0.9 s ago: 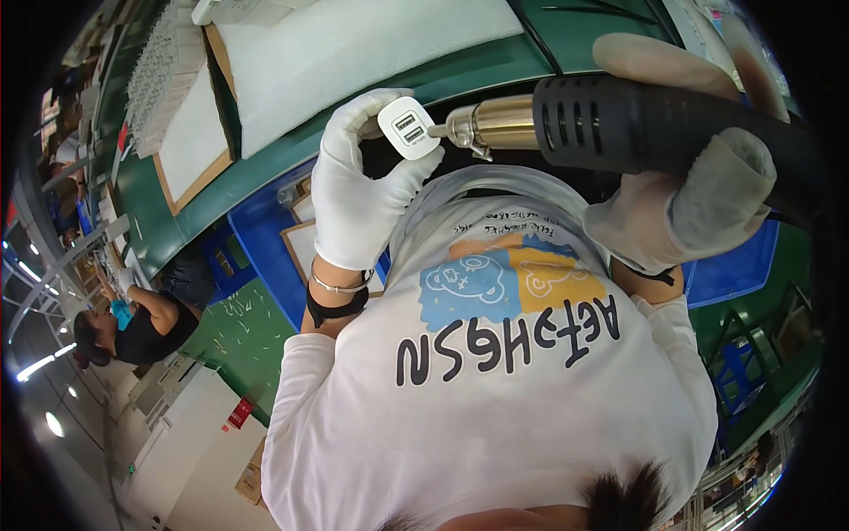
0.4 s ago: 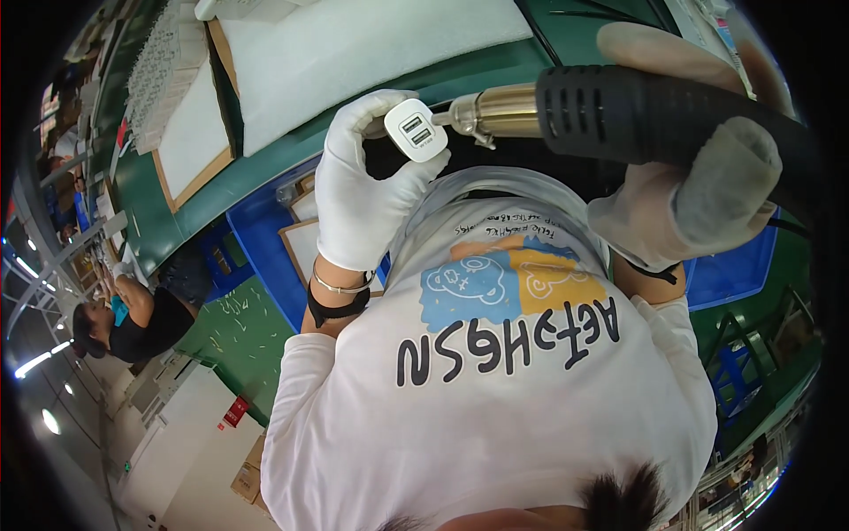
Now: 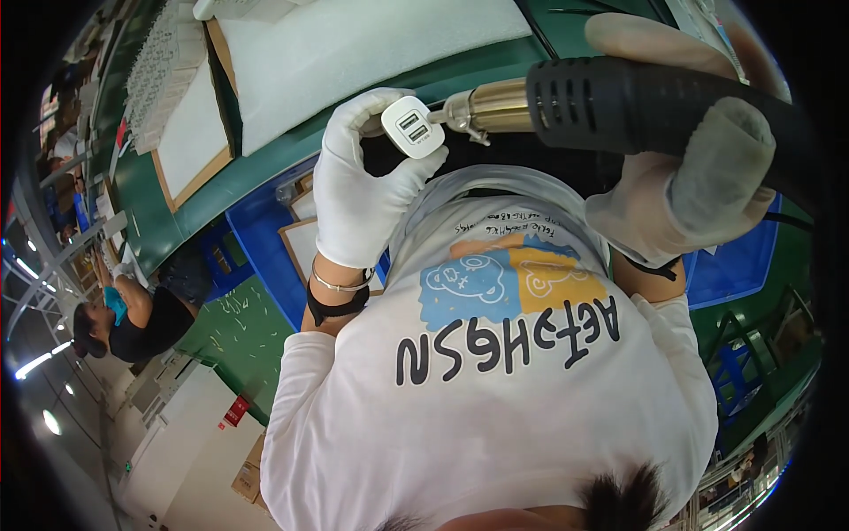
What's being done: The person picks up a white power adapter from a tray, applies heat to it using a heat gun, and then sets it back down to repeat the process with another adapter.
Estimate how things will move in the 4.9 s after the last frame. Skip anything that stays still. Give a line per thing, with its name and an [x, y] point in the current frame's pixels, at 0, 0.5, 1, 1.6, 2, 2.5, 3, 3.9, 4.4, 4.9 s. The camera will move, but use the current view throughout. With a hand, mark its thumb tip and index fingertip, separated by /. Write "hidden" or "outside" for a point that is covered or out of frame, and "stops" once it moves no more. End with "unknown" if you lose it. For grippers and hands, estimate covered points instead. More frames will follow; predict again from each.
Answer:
black heat gun with metal nozzle: [617, 106] [589, 109] [609, 108] [592, 122] [596, 134] [588, 125] [679, 141] [680, 130] [671, 122] [682, 132]
white USB power adapter: [413, 127] [410, 126] [405, 126] [403, 127] [407, 131] [407, 137] [399, 137] [364, 143] [362, 132] [378, 132]
left hand: [441, 156]/[400, 102] [440, 156]/[396, 101] [436, 150]/[394, 92] [431, 152]/[389, 97] [438, 155]/[396, 105] [447, 158]/[402, 111] [452, 157]/[395, 111] [415, 141]/[368, 104] [405, 132]/[363, 91] [415, 138]/[373, 90]
right hand: [690, 18]/[578, 48] [722, 40]/[626, 61] [738, 52]/[635, 61] [508, 84]/[543, 47] [618, 100]/[619, 52] [742, 147]/[695, 57] [782, 185]/[747, 87] [764, 167]/[735, 70] [771, 164]/[729, 60] [780, 176]/[752, 77]

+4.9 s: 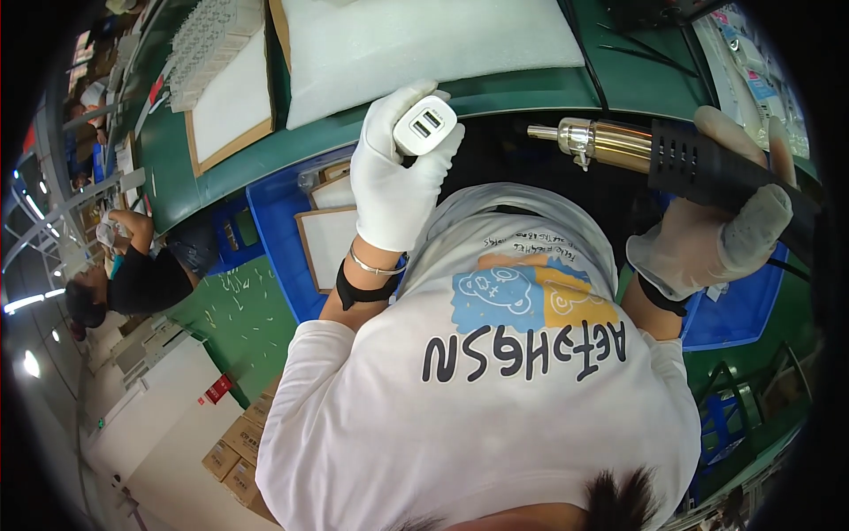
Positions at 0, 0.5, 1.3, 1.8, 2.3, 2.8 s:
black heat gun with metal nozzle: [698, 165] [718, 171] [712, 165] [707, 167] [709, 166] [701, 161]
white USB power adapter: [424, 126] [439, 128] [275, 112] [247, 49] hidden hidden
white USB power adapter: hidden hidden hidden hidden outside [327, 27]
left hand: [457, 138]/[427, 87] [381, 102]/[464, 96] [301, 119]/[258, 89] [247, 60]/[245, 31] [338, 6]/outside [337, 44]/[318, 16]

